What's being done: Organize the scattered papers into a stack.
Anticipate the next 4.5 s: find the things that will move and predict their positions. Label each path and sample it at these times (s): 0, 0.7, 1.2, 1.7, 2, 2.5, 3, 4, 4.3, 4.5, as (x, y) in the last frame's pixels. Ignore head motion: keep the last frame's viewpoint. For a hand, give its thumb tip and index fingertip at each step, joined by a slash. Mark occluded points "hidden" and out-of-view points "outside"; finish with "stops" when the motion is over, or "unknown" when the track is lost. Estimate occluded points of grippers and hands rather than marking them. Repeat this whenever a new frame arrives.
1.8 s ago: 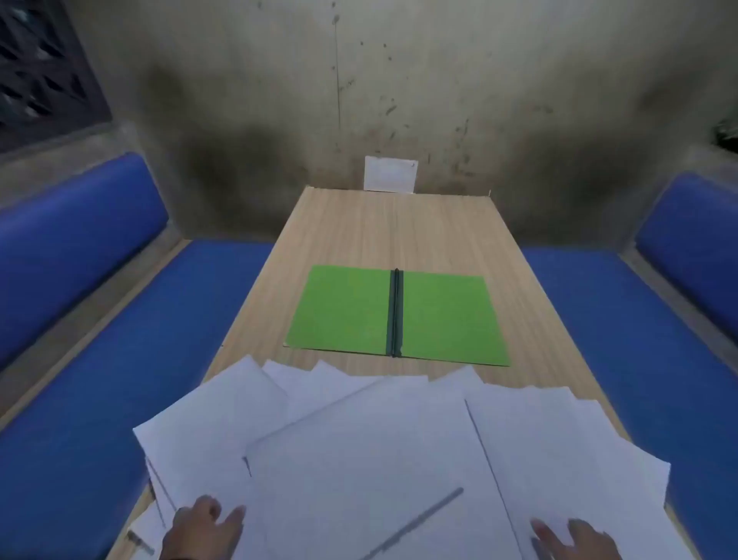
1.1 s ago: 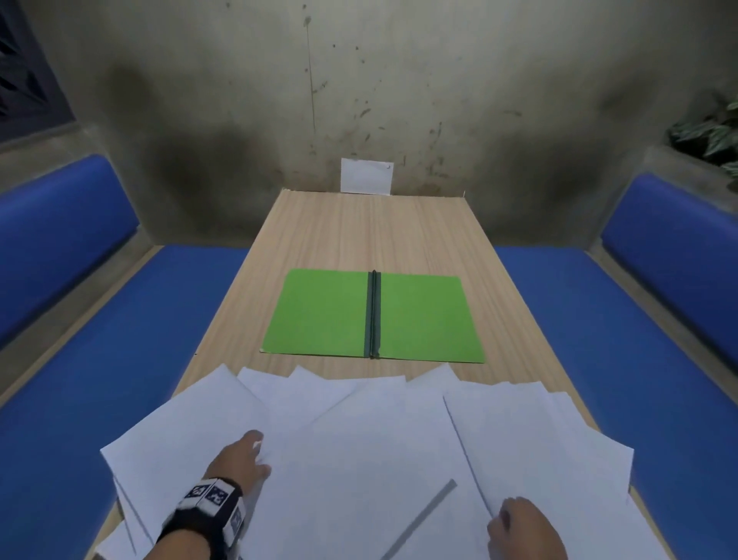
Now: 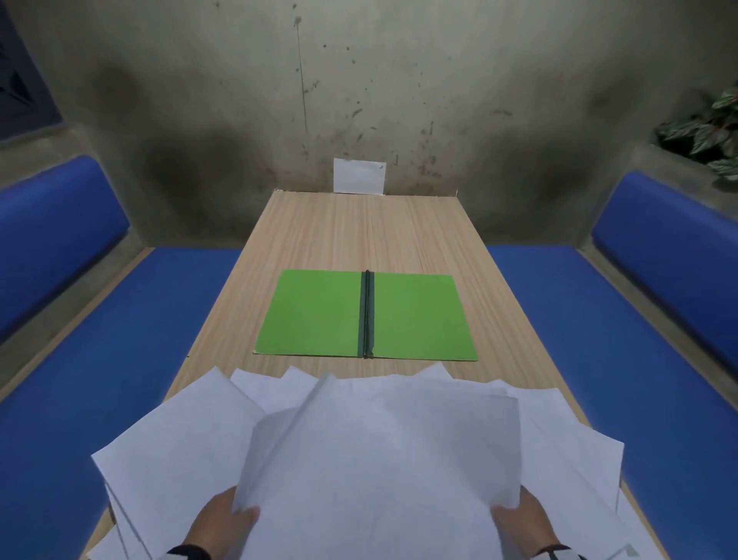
stack of white paper sheets: (375, 473) (326, 484) (293, 453) (399, 452) (392, 447) (382, 457) (365, 404) (349, 437) (354, 442) (355, 442)
left hand: (259, 508)/(253, 492) (170, 493)/(165, 490) (165, 445)/(141, 413) (251, 485)/(240, 459) (302, 448)/(291, 443) (300, 488)/(296, 468) (290, 437)/(284, 439) (252, 386)/(277, 378) (315, 459)/(304, 437) (323, 476)/(310, 445)
right hand: (492, 503)/(494, 488) (451, 519)/(450, 506) (490, 473)/(483, 469) (601, 331)/(582, 357) (459, 406)/(452, 408) (440, 474)/(439, 453) (393, 438)/(400, 425) (431, 374)/(407, 394) (388, 453)/(392, 427) (391, 458)/(390, 427)

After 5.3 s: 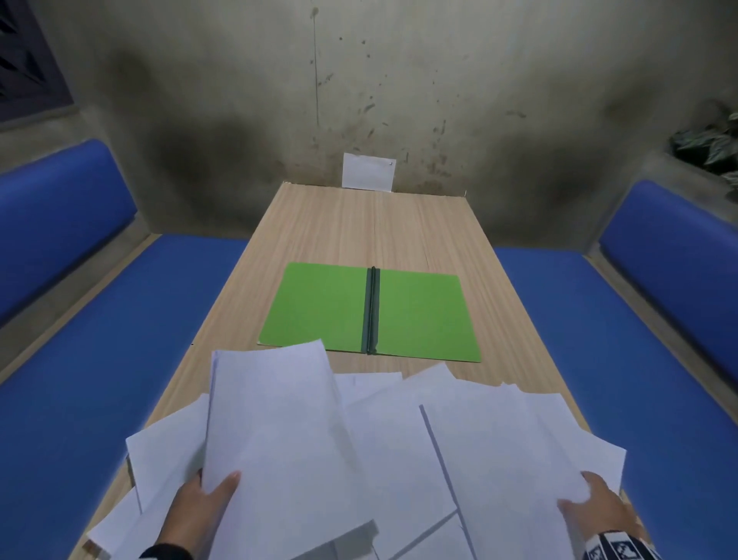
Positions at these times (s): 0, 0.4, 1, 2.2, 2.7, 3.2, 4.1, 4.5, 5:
stack of white paper sheets: (283, 450) (275, 458) (264, 473) (193, 376) (274, 428) (343, 471) (342, 466) (373, 477) (379, 387)
left hand: (240, 467)/(224, 466) (227, 474)/(215, 470) (212, 487)/(203, 479) (166, 408)/(163, 411) unknown
right hand: (559, 492)/(578, 479) (529, 461)/(525, 462) (448, 485)/(460, 496) (439, 511)/(440, 500) unknown

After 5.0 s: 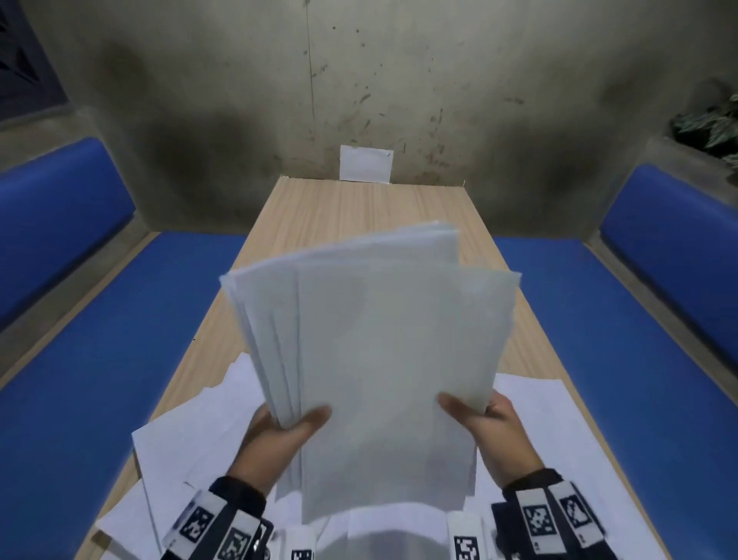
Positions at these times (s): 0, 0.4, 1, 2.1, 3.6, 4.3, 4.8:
stack of white paper sheets: (378, 375) (376, 433) (378, 436) (304, 412) (299, 449) (324, 430) (386, 460)
left hand: (332, 409)/(318, 401) (329, 424)/(315, 373) (318, 421)/(318, 363) (256, 414)/(253, 413) (236, 458)/(240, 447) (286, 435)/(290, 415) (345, 482)/(332, 464)
right hand: (440, 402)/(436, 390) (436, 397)/(436, 364) (425, 413)/(427, 396) (483, 485)/(501, 470) (528, 422)/(530, 422) (516, 376)/(522, 370) (455, 392)/(458, 410)

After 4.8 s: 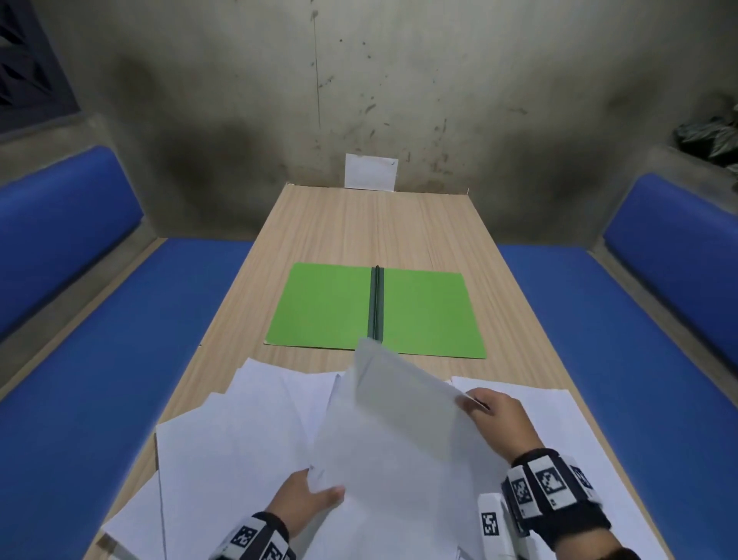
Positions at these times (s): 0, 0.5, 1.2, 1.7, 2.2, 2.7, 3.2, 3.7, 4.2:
stack of white paper sheets: (392, 468) (372, 464) (401, 390) (388, 425) (385, 427) (385, 427) (323, 399) (240, 472) (248, 474)
left hand: (351, 489)/(338, 471) (324, 471)/(327, 457) (342, 443)/(325, 431) (338, 420)/(326, 379) (325, 397)/(327, 369) (345, 441)/(336, 433) (282, 417)/(280, 424) (203, 487)/(176, 484) (197, 489)/(174, 493)
right hand: (461, 399)/(464, 418) (527, 387)/(526, 380) (432, 429)/(431, 411) (468, 394)/(436, 376) (438, 410)/(434, 400) (419, 432)/(422, 422) (462, 484)/(485, 456) (482, 492)/(484, 499) (452, 482)/(468, 478)

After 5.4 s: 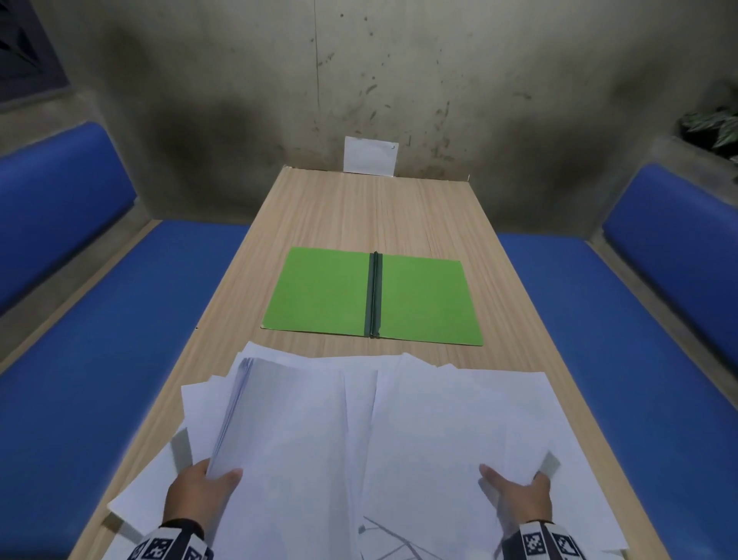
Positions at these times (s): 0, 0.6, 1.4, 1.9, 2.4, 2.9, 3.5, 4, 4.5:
stack of white paper sheets: (286, 462) (292, 459) (292, 445) (304, 459) (325, 453) (305, 460) (358, 458) (345, 461) (342, 463)
left hand: (238, 472)/(232, 476) (237, 475)/(235, 471) (255, 455)/(255, 448) (263, 472)/(239, 452) (268, 467)/(264, 458) (289, 468)/(268, 471) (301, 460)/(288, 463) (283, 467)/(279, 461) (278, 468)/(267, 459)
right hand: (472, 469)/(518, 469) (543, 438)/(544, 441) (524, 404)/(528, 415) (575, 435)/(588, 452) (583, 427)/(581, 459) (526, 443)/(532, 450) (461, 458)/(452, 458) (581, 430)/(591, 441) (551, 403)/(534, 412)

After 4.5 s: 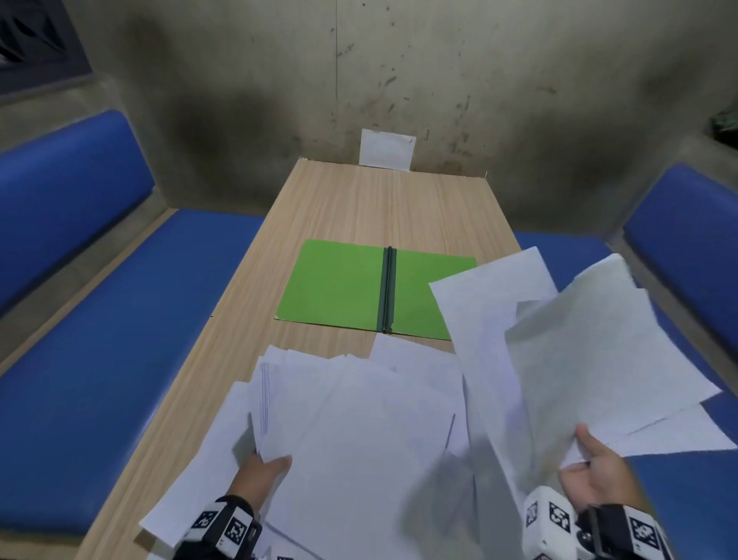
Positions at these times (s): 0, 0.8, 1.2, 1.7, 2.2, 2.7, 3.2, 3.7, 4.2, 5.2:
stack of white paper sheets: (352, 456) (379, 447) (351, 445) (357, 460) (375, 451) (372, 451) (358, 456) (359, 456) (373, 402) (384, 419)
left hand: (289, 458)/(279, 448) (310, 462)/(291, 448) (306, 464)/(288, 450) (304, 467)/(292, 448) (291, 447)/(281, 445) (288, 443)/(280, 441) (291, 437)/(286, 440) (319, 474)/(301, 450) (322, 407)/(305, 405) (309, 326)/(312, 335)
right hand: (570, 407)/(550, 415) (446, 471)/(454, 470) (503, 446)/(504, 444) (416, 449)/(425, 435) (448, 468)/(461, 454) (465, 434)/(459, 428) (437, 445)/(436, 444) (413, 458)/(417, 454) (429, 411)/(425, 386) (465, 334)/(443, 359)

